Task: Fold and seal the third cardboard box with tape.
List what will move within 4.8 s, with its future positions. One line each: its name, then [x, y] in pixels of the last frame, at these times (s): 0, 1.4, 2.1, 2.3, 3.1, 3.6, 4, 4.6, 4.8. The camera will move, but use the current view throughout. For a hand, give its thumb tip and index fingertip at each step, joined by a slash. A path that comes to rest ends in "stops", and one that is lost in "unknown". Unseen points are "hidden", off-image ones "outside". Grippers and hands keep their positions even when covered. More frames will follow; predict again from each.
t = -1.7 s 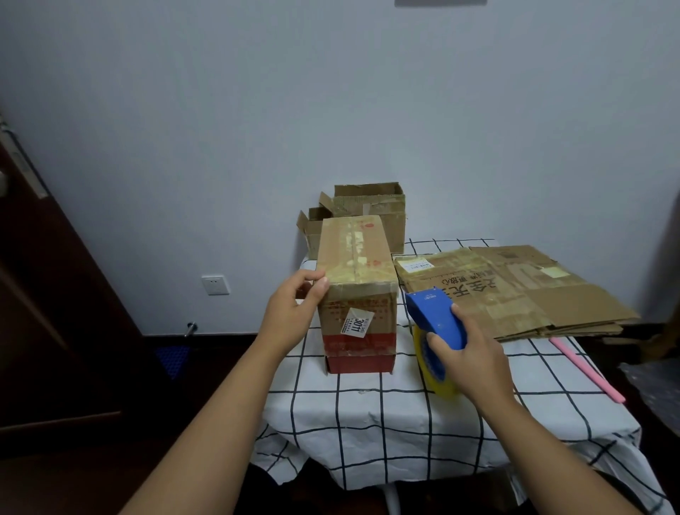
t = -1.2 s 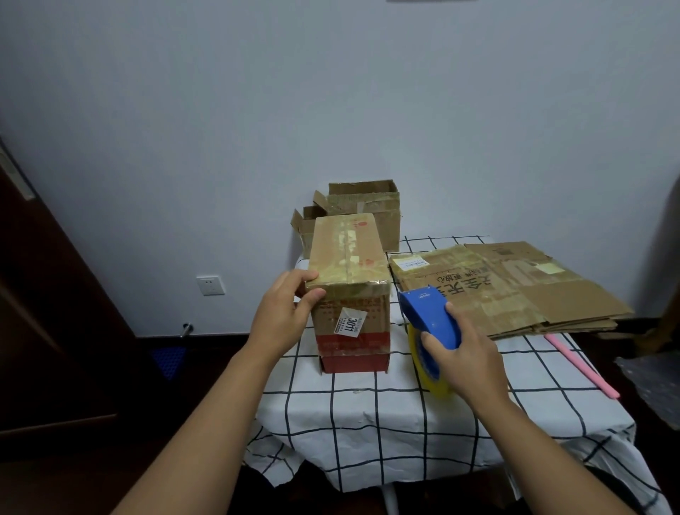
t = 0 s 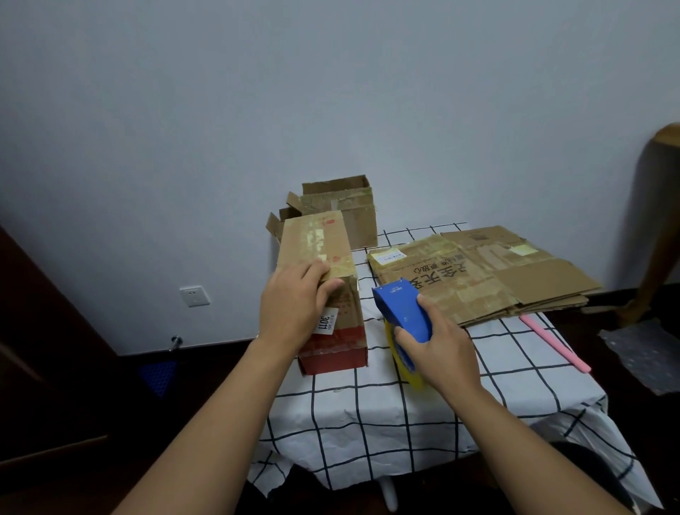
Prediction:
red and brown cardboard box: [324, 290] [325, 289] [325, 291] [323, 291] [324, 290] [324, 291] [323, 291] [312, 293] [309, 289]
blue tape dispenser with yellow tape roll: [404, 327] [403, 327] [404, 327] [403, 327] [404, 327] [404, 328] [405, 328] [417, 329] [425, 315]
left hand: [341, 275]/[324, 268] [360, 263]/[328, 260] [359, 278]/[330, 265] [356, 281]/[330, 267] [356, 280]/[330, 272] [356, 288]/[332, 271] [356, 295]/[340, 254] [339, 284]/[313, 250] [304, 276]/[299, 246]
right hand: [400, 328]/[421, 295] [398, 326]/[420, 295] [399, 325]/[420, 293] [399, 326]/[420, 293] [400, 327]/[421, 294] [400, 327]/[420, 295] [400, 326]/[419, 294] [408, 319]/[434, 295] [419, 306]/[443, 281]

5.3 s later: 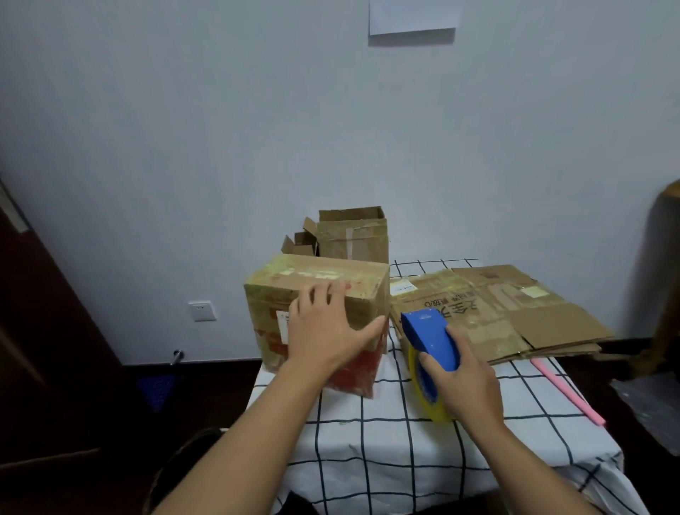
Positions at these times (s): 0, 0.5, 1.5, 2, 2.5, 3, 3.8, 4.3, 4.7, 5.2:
red and brown cardboard box: [319, 322] [334, 332] [338, 331] [348, 336] [343, 334] stops
blue tape dispenser with yellow tape roll: [430, 358] [429, 360] [430, 360] [465, 336] [448, 341] [405, 339] [443, 322] [448, 324] [443, 329] [441, 331]
left hand: [379, 315]/[345, 284] [314, 321]/[315, 309] [325, 328]/[328, 297] [343, 340]/[346, 313] [335, 274]/[355, 317] [323, 310]/[324, 320] [285, 310]/[287, 316] [298, 313]/[295, 329] [296, 313]/[278, 330] [365, 347]/[361, 317]
right hand: [424, 354]/[447, 327] [425, 355]/[447, 328] [423, 354]/[446, 328] [456, 322]/[478, 289] [468, 329]/[441, 270] [420, 335]/[389, 274] [439, 306]/[406, 273] [440, 311]/[408, 281] [442, 317]/[410, 285] [437, 321]/[416, 285]

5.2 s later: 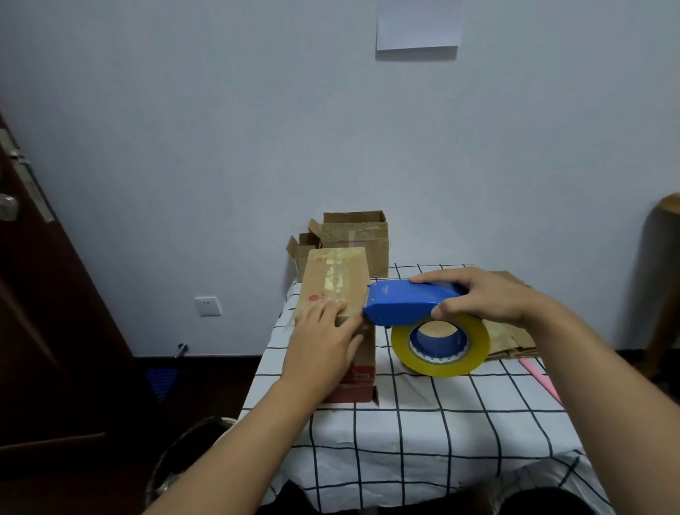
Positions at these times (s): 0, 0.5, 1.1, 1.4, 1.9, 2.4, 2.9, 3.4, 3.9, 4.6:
blue tape dispenser with yellow tape roll: [429, 323] [457, 329] [460, 328] [461, 329] [474, 381] [429, 347] [418, 362] stops
left hand: [361, 337]/[358, 311] [354, 333]/[364, 305] [380, 329]/[379, 293] [369, 332]/[364, 304] [366, 331]/[359, 303] [361, 330]/[375, 306] [367, 334]/[369, 299] [370, 340]/[374, 299] [373, 315]/[357, 312] [388, 320]/[357, 317]
right hand: [427, 314]/[408, 281] [466, 324]/[438, 288] [455, 318]/[420, 292] [468, 324]/[431, 289] [450, 378]/[426, 354] [421, 339]/[428, 306] [414, 360]/[432, 331] stops

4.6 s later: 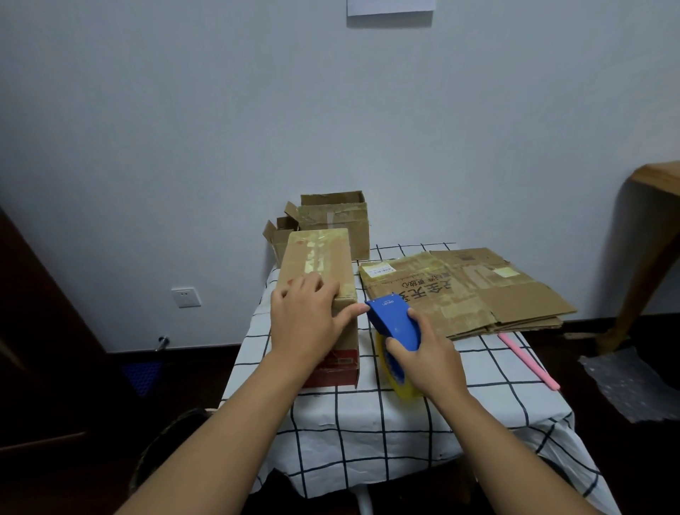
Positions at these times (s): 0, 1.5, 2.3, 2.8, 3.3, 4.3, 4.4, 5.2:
blue tape dispenser with yellow tape roll: [397, 342] [427, 370] [421, 383] stops
left hand: [364, 301]/[333, 300] [315, 302]/[319, 288] [313, 304]/[310, 291] [291, 307]/[290, 285] [280, 306]/[271, 280] [263, 304]/[262, 305] [262, 309]/[272, 310] [291, 326]/[271, 292]
right hand: [391, 338]/[408, 309] [419, 410]/[432, 368] [318, 305]/[321, 289] [302, 303]/[305, 290] [289, 302]/[283, 290] stops

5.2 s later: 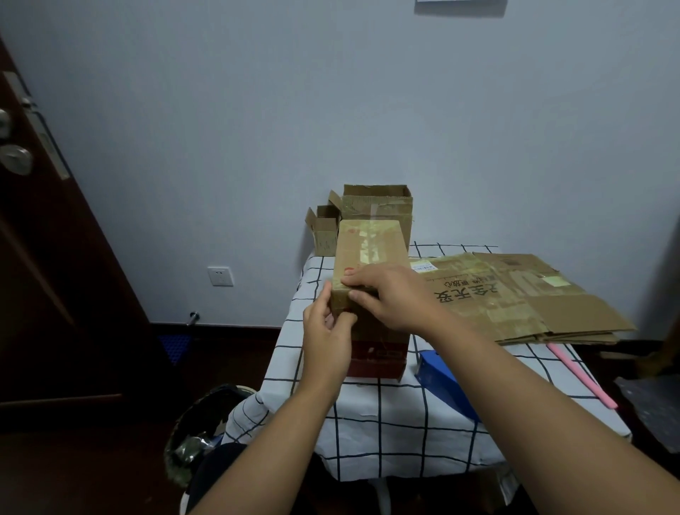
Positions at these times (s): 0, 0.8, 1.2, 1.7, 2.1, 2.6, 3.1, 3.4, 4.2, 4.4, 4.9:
red and brown cardboard box: [371, 297] [373, 297] [372, 297] [371, 225] [369, 226] [367, 191] [432, 200] [472, 196] [486, 185] [475, 193] [464, 214]
left hand: [348, 313]/[329, 277] [355, 289]/[356, 275] [370, 292]/[360, 276] [347, 259]/[327, 223] [317, 217]/[347, 235] [327, 234]/[334, 231] [348, 224]/[352, 207] [426, 223]/[398, 221] [451, 222]/[440, 203] [445, 229]/[432, 207] [438, 242]/[418, 226]
right hand: [350, 291]/[340, 276] [383, 294]/[380, 285] [388, 293]/[386, 274] [392, 262]/[405, 240] [427, 230]/[392, 247] [419, 241]/[441, 226] [459, 237]/[497, 228] [491, 233]/[531, 227] [503, 214]/[535, 204] [494, 218]/[518, 209] [483, 238]/[498, 238]

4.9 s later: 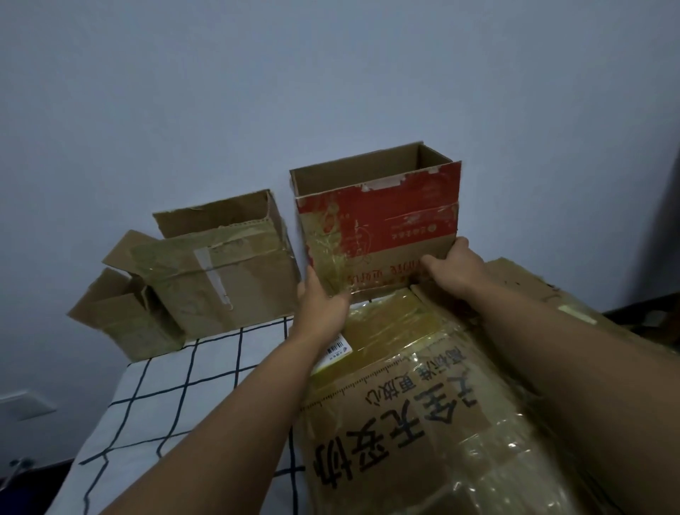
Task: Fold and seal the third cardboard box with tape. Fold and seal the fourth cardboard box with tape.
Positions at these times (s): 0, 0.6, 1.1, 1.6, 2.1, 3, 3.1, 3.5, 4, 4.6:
red and brown cardboard box: [377, 223] [367, 235] stops
flattened brown box with black Chinese print: [462, 398] [462, 398] [462, 398] [473, 392] [475, 380] [468, 372] [469, 373] [476, 352] [409, 314] outside
left hand: [344, 286]/[306, 259] [355, 309]/[325, 283] [371, 463]/[334, 414] outside/[330, 475] outside outside outside outside outside/[71, 514] unknown
right hand: [421, 253]/[445, 245] [407, 280]/[423, 260] [523, 400]/[532, 349] outside/[545, 454] [587, 481]/[533, 416] outside/[541, 440] outside/[542, 444] [587, 468]/[540, 432] [525, 335]/[444, 321] outside/[264, 199]

